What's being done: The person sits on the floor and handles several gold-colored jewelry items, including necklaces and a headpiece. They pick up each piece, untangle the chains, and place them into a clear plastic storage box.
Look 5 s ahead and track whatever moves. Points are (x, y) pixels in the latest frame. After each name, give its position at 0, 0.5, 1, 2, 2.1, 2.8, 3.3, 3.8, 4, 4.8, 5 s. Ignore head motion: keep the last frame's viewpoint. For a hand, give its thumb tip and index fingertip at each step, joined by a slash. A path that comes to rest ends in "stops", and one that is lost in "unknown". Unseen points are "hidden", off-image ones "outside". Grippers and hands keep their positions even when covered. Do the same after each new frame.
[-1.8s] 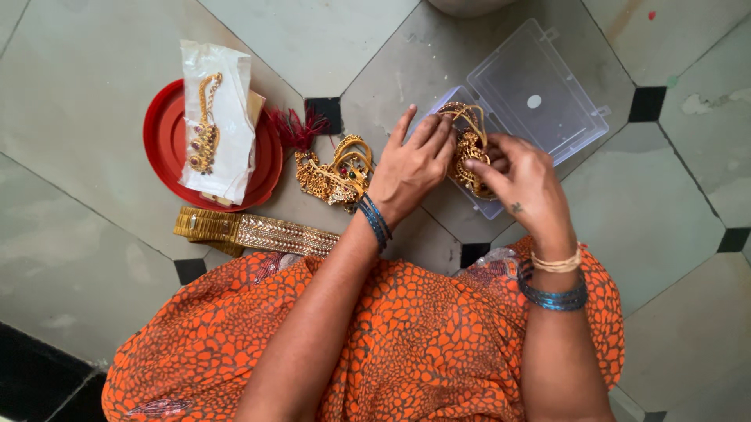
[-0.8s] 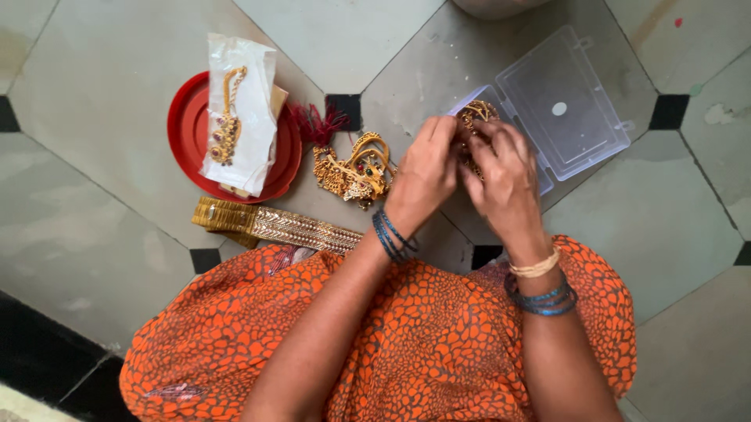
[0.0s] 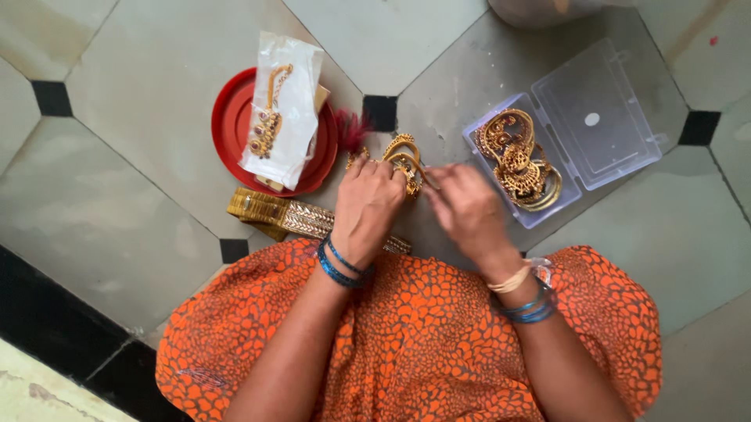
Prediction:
long gold headpiece with jeweled pendant: (404, 164) (417, 174) (435, 125) (416, 140) (419, 148) (443, 194) (436, 165) (435, 161) (440, 168) (441, 188) (437, 195)
left hand: (389, 188)/(393, 185) (369, 188)/(372, 189) (414, 171)/(414, 155) (409, 166)/(412, 139) (420, 178)/(423, 146) (419, 218)/(449, 135) (392, 198)/(417, 86) (413, 179)/(404, 88) (390, 127)/(388, 112) (440, 178)/(419, 173) (439, 169)/(419, 171)
right hand: (429, 188)/(431, 168) (469, 176)/(460, 171) (558, 177)/(542, 180) (476, 249)/(499, 209) (467, 238)/(499, 192) (497, 172)/(481, 163) (460, 193)/(457, 177) (453, 190)/(452, 165) (481, 174)/(467, 170) (458, 200)/(450, 192) (453, 205)/(448, 201)

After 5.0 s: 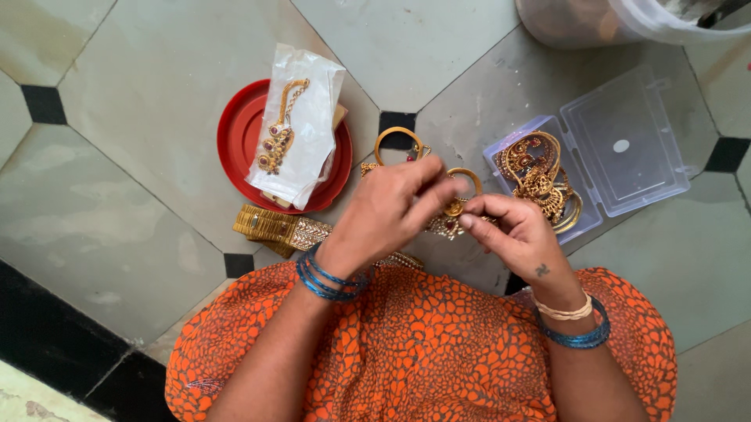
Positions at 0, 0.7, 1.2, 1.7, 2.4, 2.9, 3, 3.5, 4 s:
long gold headpiece with jeweled pendant: (451, 211) (453, 214) (358, 121) (451, 148) (523, 179) (517, 197) (518, 189) (457, 193) (430, 176)
clear plastic hinged storage box: (587, 159) (587, 159) (581, 158) (640, 177) stops
left hand: (457, 188)/(435, 188) (450, 210)/(452, 209) (359, 143)/(365, 102) (434, 172)/(438, 127) (482, 207)/(494, 207) (493, 215)/(481, 200) (485, 219)/(477, 204) (425, 206)/(423, 206) (399, 190)/(393, 188)
right hand: (467, 222)/(461, 217) (482, 221)/(477, 195) (479, 196)/(480, 178) (512, 215)/(477, 207) (564, 183)/(556, 166) (538, 212)/(533, 171) (563, 211)/(545, 162) (671, 168)/(643, 144) (749, 179)/(738, 167)

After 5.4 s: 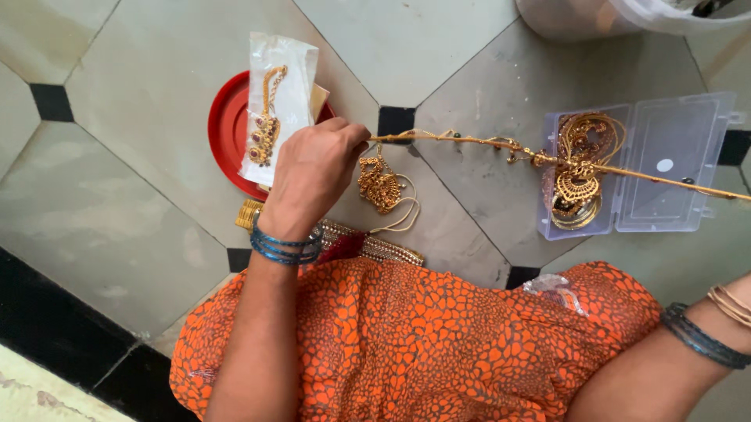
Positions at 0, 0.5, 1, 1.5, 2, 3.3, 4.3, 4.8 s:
long gold headpiece with jeweled pendant: (524, 152) (514, 154) (497, 149) (495, 144) stops
gold bead necklace with red tassel: (379, 188) (379, 188) (379, 188) (379, 188) (359, 205) (412, 189) (373, 170) (371, 163)
left hand: (362, 142)/(363, 140) (279, 135)/(262, 130) (369, 176)/(367, 169) (463, 236)/(461, 215) (383, 188)/(391, 176) (452, 205)/(455, 185) (461, 203)/(456, 192) (465, 199)/(471, 186)

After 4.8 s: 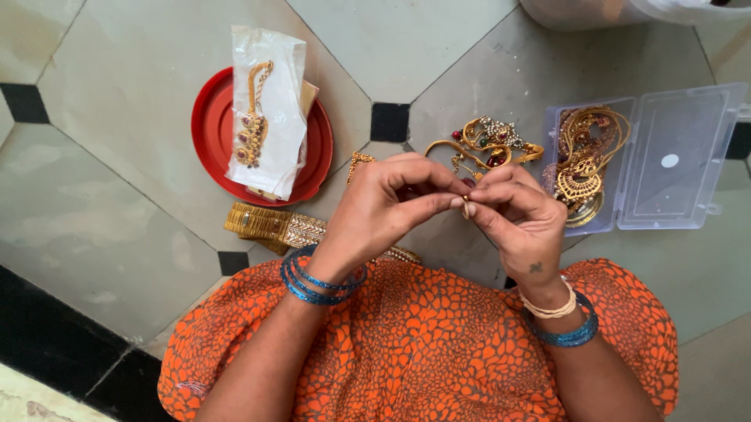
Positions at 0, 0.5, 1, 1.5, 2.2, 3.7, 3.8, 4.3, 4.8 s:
long gold headpiece with jeweled pendant: (492, 144) (492, 145) (493, 139) (480, 145) (477, 140) (436, 182) (428, 182) (283, 133) (383, 153)
gold bead necklace with red tassel: (360, 166) (359, 161) (372, 184) stops
left hand: (456, 202)/(462, 189) (430, 224)/(432, 165) (265, 97)/(306, 105) (215, 92)/(198, 85) (383, 146)/(375, 111) (403, 174)/(387, 189) (391, 175)/(373, 188) (208, 122)/(214, 157) (328, 157)/(321, 169)
right hand: (469, 207)/(473, 196) (502, 215)/(501, 202) (733, 193)/(711, 189) outside (527, 143)/(535, 109) (529, 207)/(523, 187) (528, 219)/(519, 182) (537, 160)/(533, 142) (563, 164)/(551, 129)

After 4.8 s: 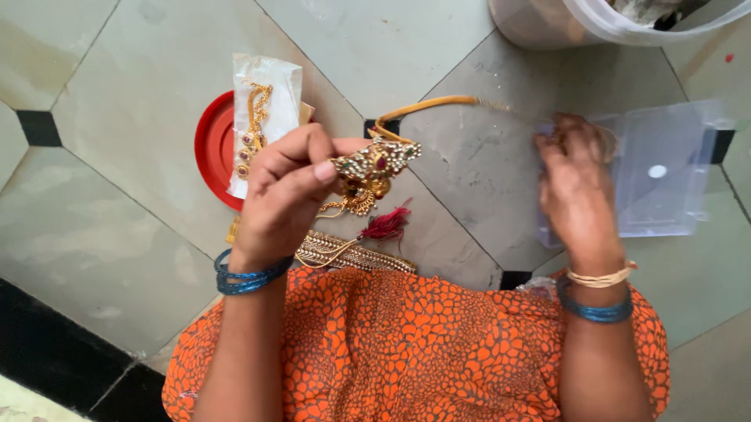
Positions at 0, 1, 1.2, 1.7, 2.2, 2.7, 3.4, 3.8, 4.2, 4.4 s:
long gold headpiece with jeweled pendant: (375, 162) (373, 173) (321, 149) (379, 173) (408, 261) (338, 148) (405, 156) (447, 171) (481, 186) (531, 166)
clear plastic hinged storage box: (628, 173) (648, 179) stops
left hand: (324, 167)/(317, 178) (314, 169)/(310, 185) (260, 151)/(261, 171) (327, 175)/(319, 189) (359, 249)/(337, 254) (293, 148)/(286, 172) (378, 163)/(368, 180) (406, 190)/(406, 192) (434, 210)/(440, 183) (397, 195)/(398, 171)
right hand: (553, 168)/(539, 136) (745, 185)/(643, 116) (743, 165)/(673, 127) (578, 133)/(577, 97) (452, 202)/(424, 177) (559, 165)/(555, 150) (639, 146)/(631, 144) (595, 168)/(589, 154) (500, 201)/(510, 182) (554, 177)/(567, 165)

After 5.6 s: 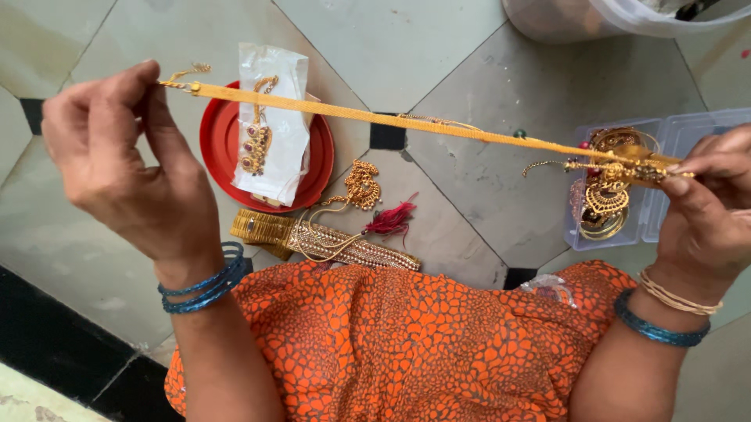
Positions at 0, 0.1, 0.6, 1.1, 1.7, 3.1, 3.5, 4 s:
long gold headpiece with jeweled pendant: (622, 168) (615, 172) (490, 204) (420, 218) (405, 166) (443, 139) (435, 162) (426, 161)
left hand: (144, 96)/(151, 74) (139, 91)/(145, 78) (157, 74)/(132, 41) (160, 73)/(119, 43) outside (37, 138)/(9, 126) (116, 157)/(81, 141) (104, 172)/(86, 168)
right hand: (660, 181)/(677, 181) (645, 182)/(663, 180) (512, 225)/(517, 203) (438, 247)/(442, 234) (618, 188)/(623, 178) unknown

